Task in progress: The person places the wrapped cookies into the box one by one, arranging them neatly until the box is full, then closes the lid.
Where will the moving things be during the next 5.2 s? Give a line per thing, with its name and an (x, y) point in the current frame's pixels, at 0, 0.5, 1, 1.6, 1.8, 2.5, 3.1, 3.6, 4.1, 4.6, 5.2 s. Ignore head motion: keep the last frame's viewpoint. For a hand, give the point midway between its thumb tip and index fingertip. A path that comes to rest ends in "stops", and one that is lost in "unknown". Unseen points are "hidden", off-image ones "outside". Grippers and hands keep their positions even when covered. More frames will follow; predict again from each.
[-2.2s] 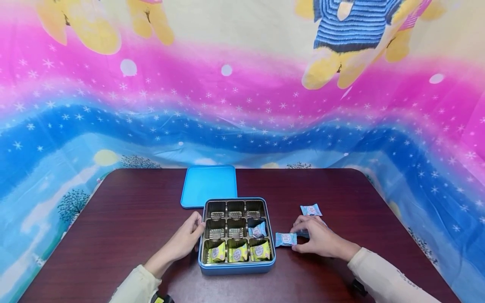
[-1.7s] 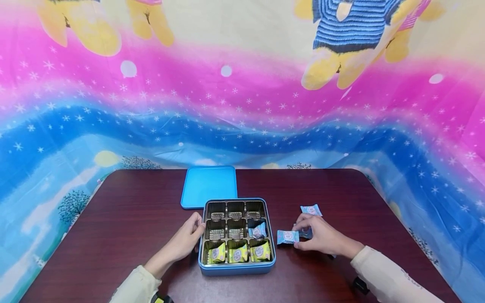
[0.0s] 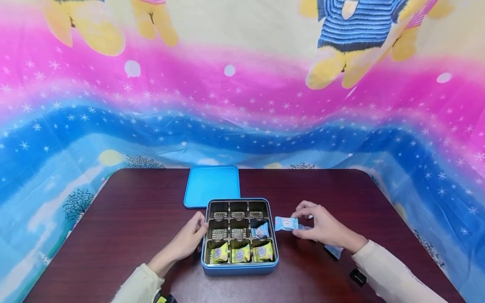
blue wrapped cookie: (286, 224) (281, 225) (276, 225) (269, 224) (267, 224) (256, 224) (247, 225) (242, 228) stops
right hand: (293, 227) (288, 227) (282, 228) (275, 226) (272, 226) (262, 226) (253, 227) (247, 228) (245, 231) (245, 230) (251, 223)

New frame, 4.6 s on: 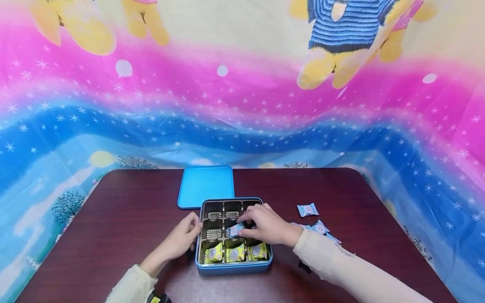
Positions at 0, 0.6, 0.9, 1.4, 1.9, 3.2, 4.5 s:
right hand: (239, 229) (245, 222) (252, 217) (264, 215) (275, 211) (301, 224) (306, 234)

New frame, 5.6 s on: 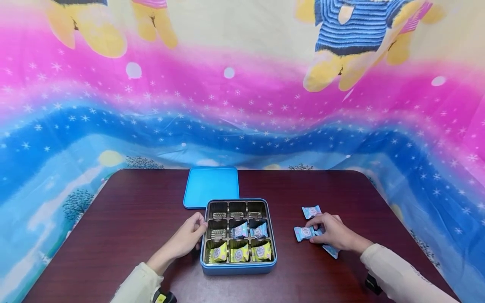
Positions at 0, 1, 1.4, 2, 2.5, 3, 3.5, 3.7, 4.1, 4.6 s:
blue wrapped cookie: (305, 233) (302, 229) (300, 226) (296, 224) (292, 221) (286, 221) (279, 222) (276, 222) (269, 222) (261, 222)
right hand: (309, 235) (308, 231) (305, 229) (302, 227) (297, 223) (291, 223) (283, 224) (280, 225) (273, 225) (266, 225)

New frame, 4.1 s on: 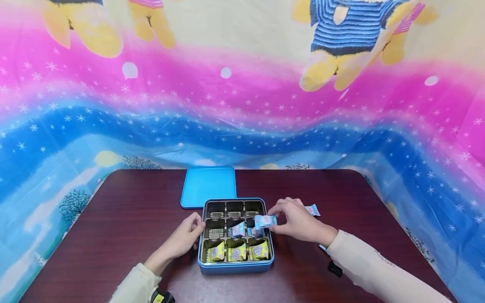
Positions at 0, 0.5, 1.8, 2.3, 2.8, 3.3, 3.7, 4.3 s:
blue wrapped cookie: (266, 221) (258, 221) (241, 220) (233, 223) (226, 225) (222, 227) (218, 229) (216, 229)
right hand: (270, 224) (263, 224) (245, 222) (237, 224) (230, 227) (225, 229) (223, 230) (221, 230)

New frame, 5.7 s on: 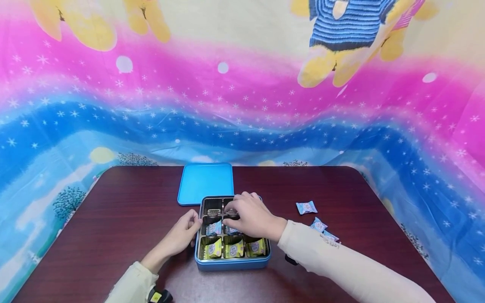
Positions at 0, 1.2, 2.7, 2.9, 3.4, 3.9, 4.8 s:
right hand: (225, 220) (251, 210) (284, 204) (287, 203) (295, 202) (303, 202) (313, 206)

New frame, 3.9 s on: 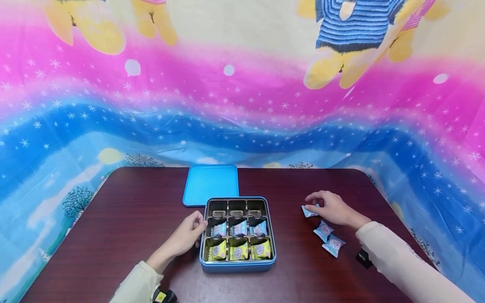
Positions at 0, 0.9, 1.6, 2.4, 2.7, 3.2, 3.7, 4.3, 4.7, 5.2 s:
blue wrapped cookie: (311, 210) (311, 210) (311, 210) (312, 210) (312, 210) (312, 210) (312, 208) (310, 205) (306, 205) (301, 205)
right hand: (309, 205) (319, 209) (320, 210) (319, 211) (319, 211) (319, 212) (319, 210) (317, 208) (313, 209) (307, 207)

